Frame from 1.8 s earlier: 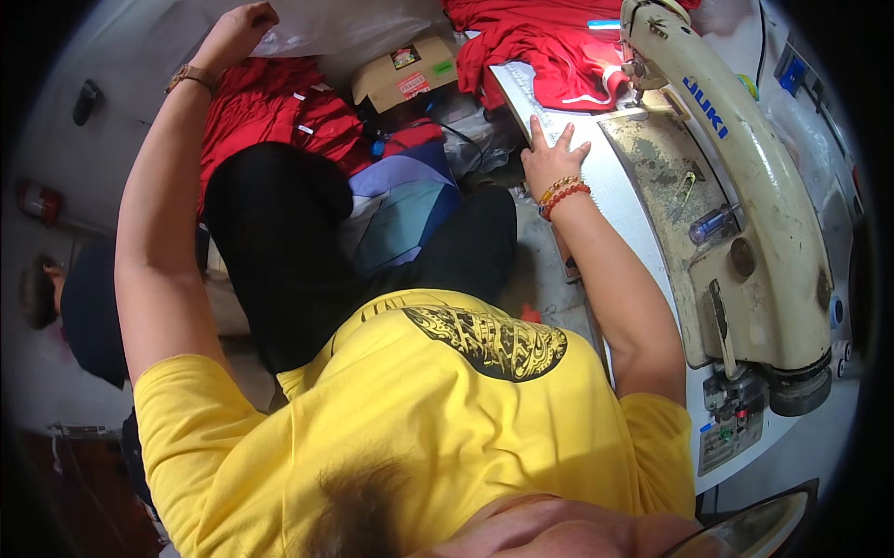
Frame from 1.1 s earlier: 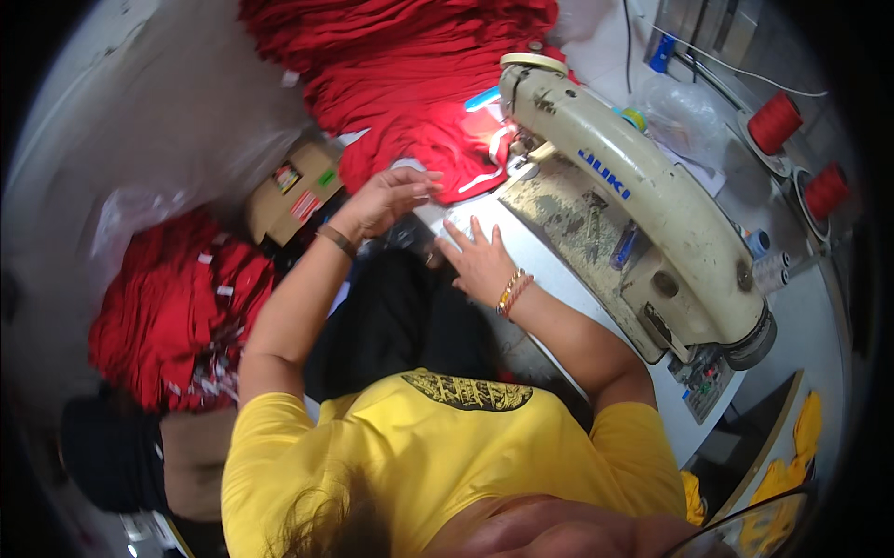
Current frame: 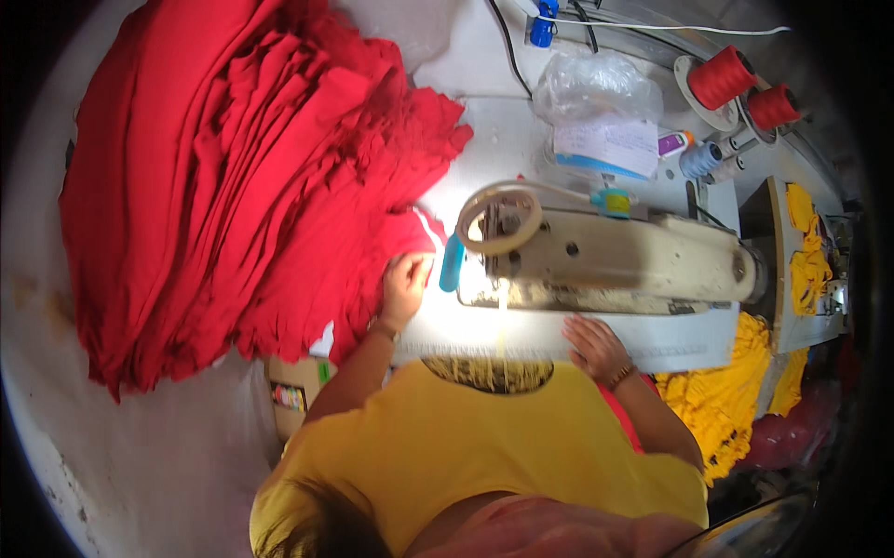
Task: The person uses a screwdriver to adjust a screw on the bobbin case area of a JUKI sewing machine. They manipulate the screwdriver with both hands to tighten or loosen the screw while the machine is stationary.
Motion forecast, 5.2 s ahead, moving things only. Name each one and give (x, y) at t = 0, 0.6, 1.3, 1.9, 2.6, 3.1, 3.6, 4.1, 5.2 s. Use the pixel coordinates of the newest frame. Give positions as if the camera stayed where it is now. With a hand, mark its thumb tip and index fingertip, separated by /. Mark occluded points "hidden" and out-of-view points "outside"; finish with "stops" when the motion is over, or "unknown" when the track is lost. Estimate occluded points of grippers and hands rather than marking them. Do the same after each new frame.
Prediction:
left hand: (427, 266)/(428, 260) (460, 286)/(462, 275) (482, 267)/(486, 258) (476, 248)/(481, 244) stops
right hand: (573, 352)/(569, 330) (572, 328)/(572, 309) (520, 276)/(518, 264) (493, 254)/(481, 251) stops

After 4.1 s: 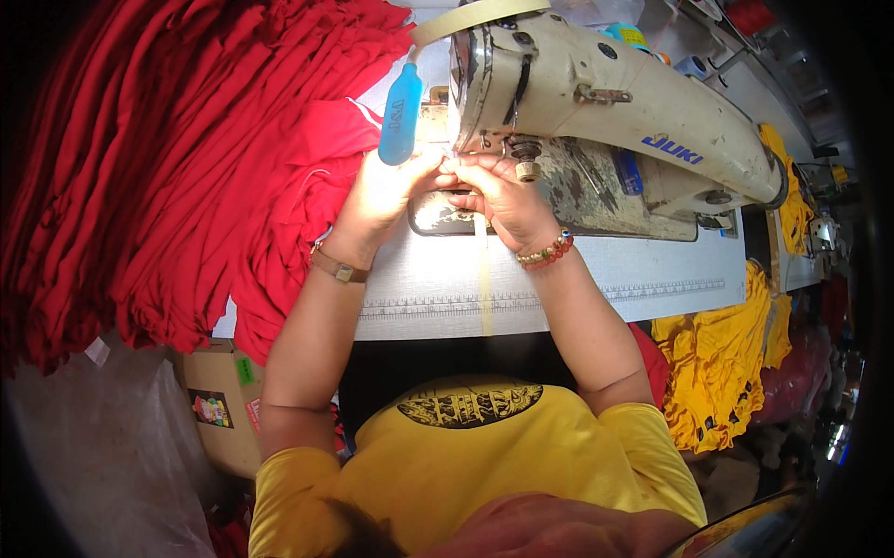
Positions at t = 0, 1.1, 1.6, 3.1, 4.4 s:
left hand: (435, 154)/(440, 154) (432, 153)/(438, 152) (433, 162)/(434, 158) (450, 162)/(437, 160) (445, 173)/(454, 155)
right hand: (458, 166)/(444, 166) (455, 166)/(442, 167) (454, 176)/(441, 179) (536, 234)/(539, 210) (470, 164)/(472, 142)

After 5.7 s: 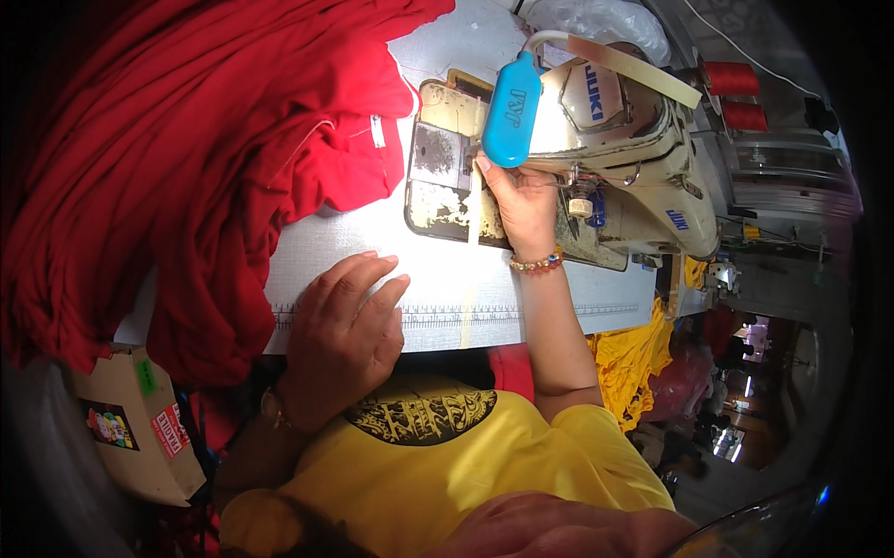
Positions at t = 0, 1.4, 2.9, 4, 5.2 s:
right hand: (482, 165)/(484, 151) (486, 160)/(483, 144) (546, 180)/(541, 173) (540, 166)/(530, 158) (521, 168)/(527, 168)

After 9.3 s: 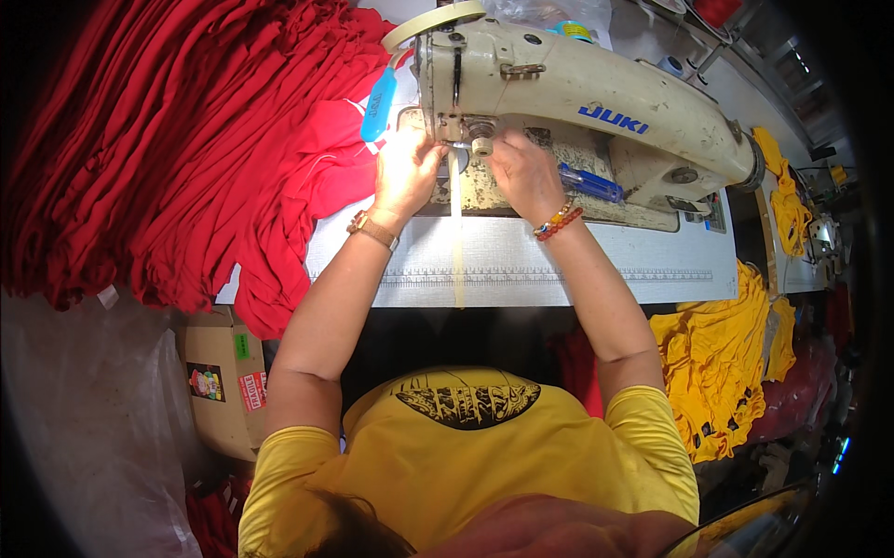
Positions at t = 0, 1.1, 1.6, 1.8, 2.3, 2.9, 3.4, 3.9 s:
blue-handled screwdriver: (568, 176) (570, 173) (573, 168) (577, 163) (610, 165) hidden hidden (605, 156)
left hand: (442, 150)/(432, 146) (443, 151)/(431, 148) (439, 149)/(433, 141) (442, 151)/(433, 148) (433, 167)/(423, 155) (468, 288)/(463, 285) (467, 164)/(480, 159) (457, 144)/(463, 135)
right hand: (490, 158)/(496, 154) (497, 157)/(488, 149) (493, 155)/(496, 156) (488, 151)/(493, 147) (484, 152)/(495, 136) (506, 150)/(498, 148) (498, 156)/(500, 136) (485, 149)/(489, 135)

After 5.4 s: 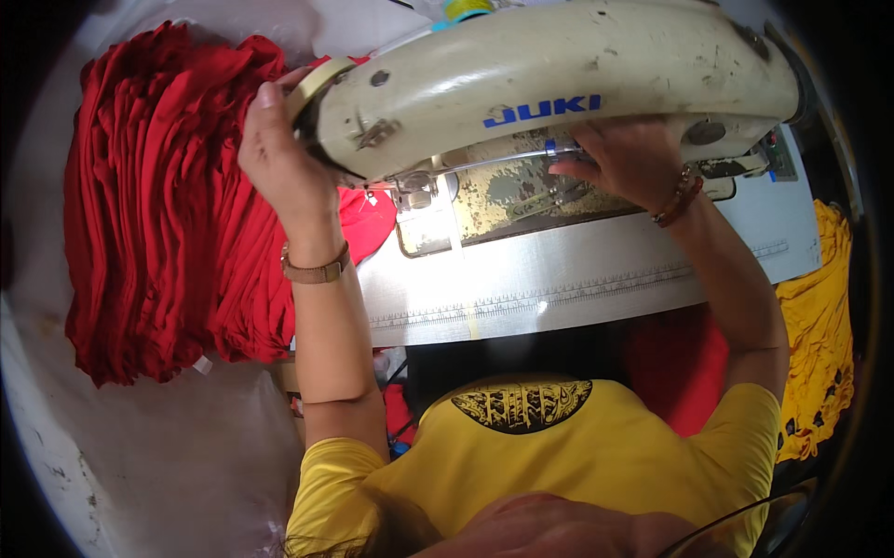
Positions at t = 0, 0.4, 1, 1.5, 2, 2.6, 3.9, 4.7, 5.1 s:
left hand: (263, 91)/(306, 75) (244, 110)/(284, 83) (244, 113)/(281, 79) (235, 117)/(275, 83) (232, 119)/(274, 85) (237, 116)/(269, 88) (236, 116)/(274, 86) (238, 117)/(267, 88) (240, 111)/(269, 99)
right hand: (562, 167)/(589, 139) (559, 168)/(582, 143) (561, 167)/(578, 135) (562, 173)/(581, 145) (560, 172)/(577, 148) (563, 171)/(580, 141) (562, 181)/(580, 155) (562, 177)/(577, 148) (568, 177)/(584, 156)

